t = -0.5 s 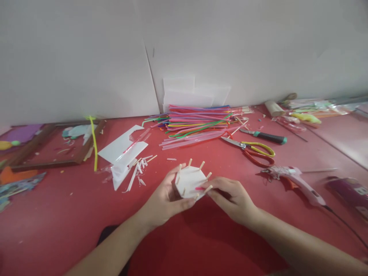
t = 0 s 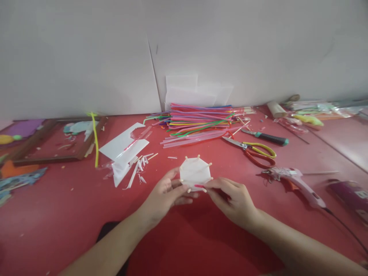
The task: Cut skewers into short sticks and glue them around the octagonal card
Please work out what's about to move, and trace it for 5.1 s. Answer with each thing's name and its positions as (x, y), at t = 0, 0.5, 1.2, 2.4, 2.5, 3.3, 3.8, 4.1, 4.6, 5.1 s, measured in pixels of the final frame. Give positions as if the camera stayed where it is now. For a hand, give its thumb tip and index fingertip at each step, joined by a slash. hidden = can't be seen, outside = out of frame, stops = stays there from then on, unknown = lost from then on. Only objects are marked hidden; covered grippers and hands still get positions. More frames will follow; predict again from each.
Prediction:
white octagonal card with wooden sticks: (195, 173) (195, 174) (196, 172) (192, 169) (189, 167) (201, 174) (202, 176) (202, 176) (191, 167) (190, 167)
left hand: (193, 186)/(187, 170) (197, 189)/(194, 173) (197, 188)/(191, 180) (191, 180)/(186, 176) (188, 179)/(184, 176) (197, 192)/(194, 184) (197, 190)/(194, 185) (196, 188)/(194, 185) (189, 181)/(184, 177) (189, 180)/(183, 178)
right hand: (210, 190)/(204, 189) (209, 192)/(200, 190) (214, 189)/(202, 190) (206, 196)/(199, 190) (205, 198)/(198, 189) (203, 192)/(206, 196) (202, 197)/(204, 198) (202, 194)/(207, 195) (201, 195)/(203, 194) (203, 197)/(196, 189)

